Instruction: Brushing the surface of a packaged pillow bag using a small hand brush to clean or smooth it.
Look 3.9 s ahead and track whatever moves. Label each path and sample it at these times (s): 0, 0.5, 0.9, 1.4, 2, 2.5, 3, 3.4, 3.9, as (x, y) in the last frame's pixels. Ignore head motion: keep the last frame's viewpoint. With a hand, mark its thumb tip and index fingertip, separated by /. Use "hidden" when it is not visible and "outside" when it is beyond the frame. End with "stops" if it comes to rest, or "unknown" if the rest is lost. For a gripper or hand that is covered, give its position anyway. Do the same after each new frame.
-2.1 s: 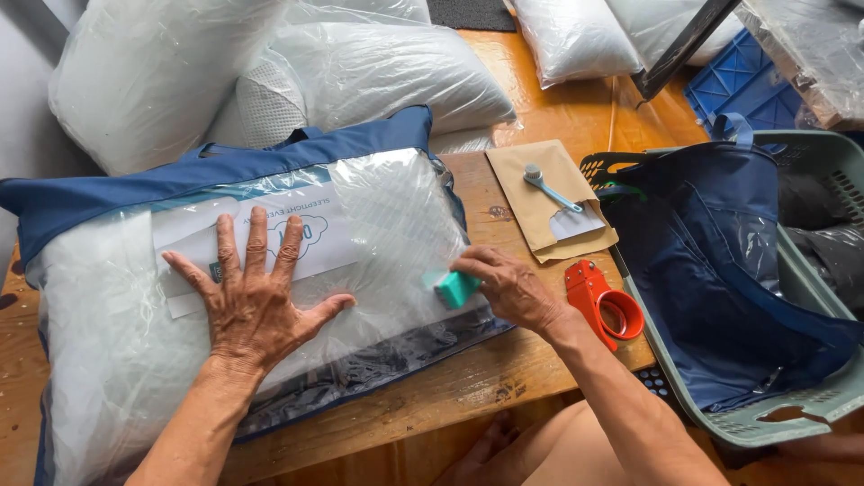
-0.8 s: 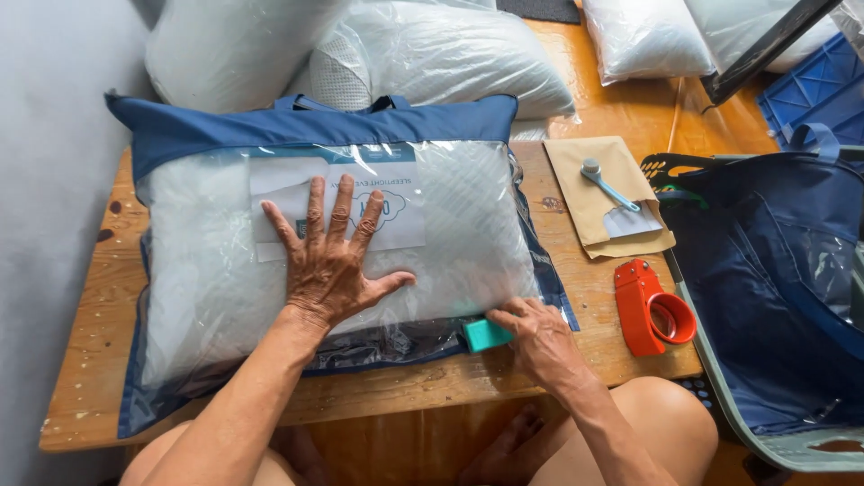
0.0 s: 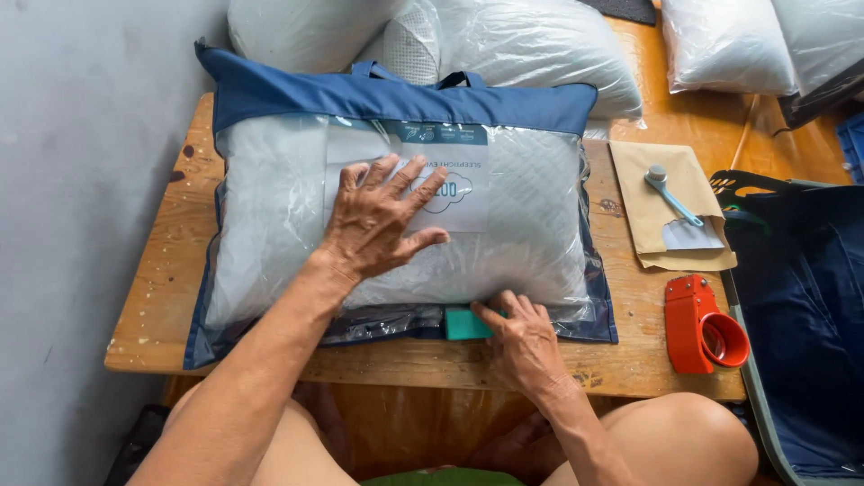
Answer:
teal hand brush: (467, 324) (414, 277) (408, 333) (427, 243) (424, 336) (455, 316) (501, 250) (524, 331) (537, 281)
left hand: (448, 244)/(441, 178) (430, 225)/(432, 175) (433, 220)/(434, 172) (421, 199)/(436, 167) (441, 247)/(435, 172) stops
right hand: (495, 344)/(473, 309) (443, 289)/(428, 267) (436, 350)/(412, 314) (444, 268)/(439, 232) (455, 344)/(428, 311) (485, 328)/(460, 297) (523, 266)/(506, 236) (549, 348)/(523, 318) (559, 287)/(544, 264)

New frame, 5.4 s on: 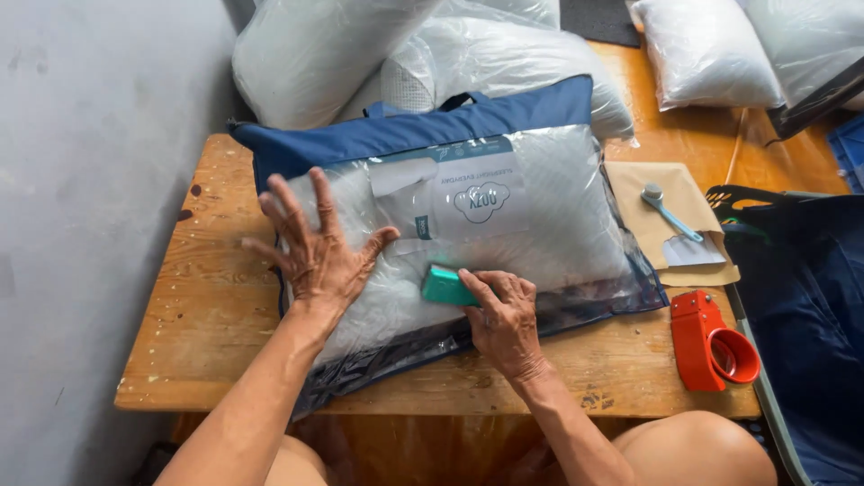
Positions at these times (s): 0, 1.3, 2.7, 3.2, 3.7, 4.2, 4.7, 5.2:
teal hand brush: (448, 286) (394, 353) (366, 396) (456, 282) (417, 312) (409, 297) (336, 373) (368, 375)
pillow in clear bag with navy trim: (445, 236) (434, 233) (434, 233) (447, 210) stops
left hand: (391, 228)/(317, 172) (402, 257)/(394, 193) (410, 263)/(397, 187) (433, 222)/(419, 153) (417, 217)/(418, 172) (401, 198)/(418, 171) (414, 224)/(415, 183) (417, 221)/(417, 177)
right hand: (461, 303)/(458, 273) (421, 359)/(393, 337) (401, 412)/(377, 372) (465, 298)/(464, 255) (436, 323)/(422, 297) (425, 322)/(425, 284) (353, 386)/(341, 356) (398, 381)/(380, 346)

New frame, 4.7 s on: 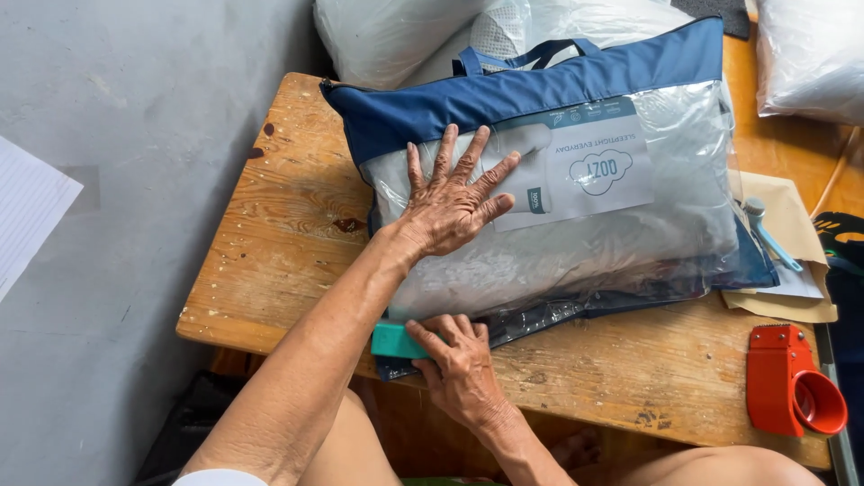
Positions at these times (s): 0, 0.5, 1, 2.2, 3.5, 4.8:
teal hand brush: (400, 340) (442, 351) (449, 355) (385, 357) (481, 338) (659, 192)
left hand: (510, 201)/(515, 156) (511, 198)/(518, 151) (509, 206)/(516, 157) (509, 198)/(516, 161) (518, 216)/(517, 163) (531, 229)/(527, 169)
right hand: (414, 356)/(409, 324) (470, 362)/(459, 324) (474, 373)/(454, 342) (393, 384)/(391, 342) (513, 347)/(498, 312) (638, 220)/(680, 181)

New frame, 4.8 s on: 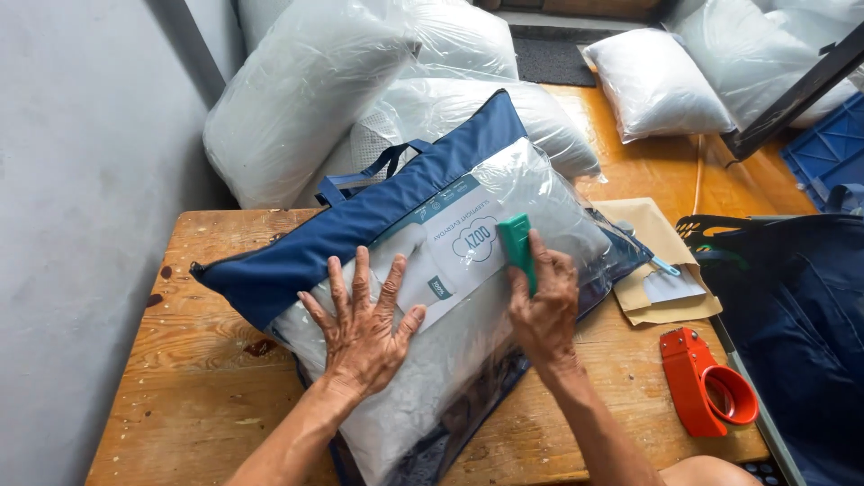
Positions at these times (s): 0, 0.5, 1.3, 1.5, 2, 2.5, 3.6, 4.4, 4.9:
teal hand brush: (517, 247) (362, 424) (422, 259) (423, 266) (435, 178) (322, 319) (396, 450) (485, 328) (325, 419)
pillow in clear bag with navy trim: (435, 281) (432, 287) (426, 313) (424, 304) (417, 301) (419, 305) (430, 310) (430, 301) (431, 298)
left hand: (418, 308)/(401, 256) (331, 296)/(279, 266) (313, 381)/(332, 384) (327, 384)/(332, 395) (323, 389)/(333, 393) (320, 390)/(333, 407) (263, 377)/(280, 400) (287, 400)/(310, 403) (289, 389)/(309, 395)
right hand: (510, 274)/(528, 235) (393, 434)/(379, 402) (438, 288)/(432, 249) (428, 295)/(430, 261) (435, 206)/(443, 172) (349, 341)/(334, 309) (442, 440)/(393, 437) (488, 358)/(501, 303) (350, 428)/(340, 395)

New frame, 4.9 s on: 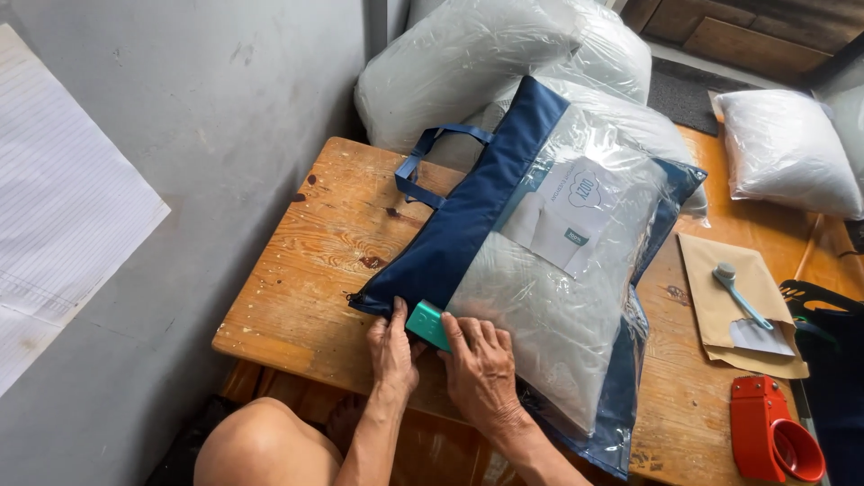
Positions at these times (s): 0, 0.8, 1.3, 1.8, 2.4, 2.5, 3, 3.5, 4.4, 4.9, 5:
teal hand brush: (431, 325) (485, 326) (460, 355) (523, 362) (493, 403) (491, 435) (523, 397) (608, 293) (593, 212) (496, 382) (491, 417)
left hand: (399, 296)/(409, 309) (399, 304)/(399, 335) (397, 308)/(394, 301) (454, 335)/(434, 327) (449, 346)/(426, 348) (448, 344)/(425, 344) (448, 345)/(425, 341) (454, 340)/(427, 329) (451, 340)/(427, 332) (444, 340)/(416, 332) (442, 342)/(399, 335)
right hand: (446, 341)/(450, 310) (495, 355)/(495, 323) (472, 381)/(477, 348) (526, 397)/(541, 357) (503, 432)/(506, 390) (509, 458)/(499, 417) (536, 421)/(537, 389) (614, 323)/(626, 280) (599, 240)/(608, 207) (515, 399)/(500, 370) (514, 421)/(502, 388)

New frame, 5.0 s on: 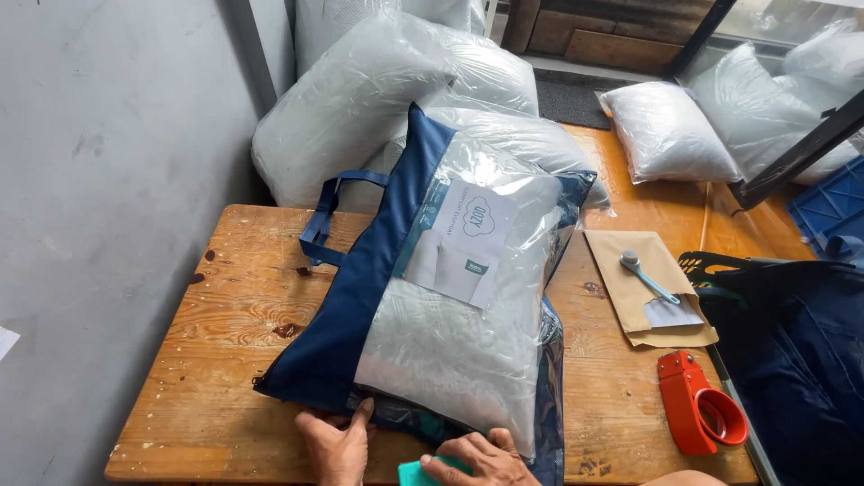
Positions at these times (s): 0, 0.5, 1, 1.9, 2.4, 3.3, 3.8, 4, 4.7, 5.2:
teal hand brush: (424, 474) (529, 228) (486, 450) (502, 439) (453, 367) (479, 430) (424, 192) (422, 236) (384, 404) (427, 372)
pillow in clear bag with navy trim: (437, 288) (451, 288) (451, 280) (448, 278) (448, 280) (458, 272) (462, 272) (459, 274) (463, 285) (452, 282)
left hand: (369, 399)/(324, 403) (441, 331)/(433, 282) (456, 312)/(465, 280) (456, 319)/(465, 285) (458, 312)/(467, 277) (485, 309)/(483, 269) (364, 231)/(364, 226) (338, 226)/(368, 222) (466, 337)/(451, 257) (401, 244)/(423, 224)
right hand: (449, 470)/(428, 439) (539, 250)/(542, 215) outside/(481, 436) (522, 455)/(504, 421) (473, 385)/(467, 351) (506, 446)/(479, 401) (445, 206)/(426, 181) (447, 251)/(423, 227) (409, 422)/(388, 400) (458, 379)/(424, 352)

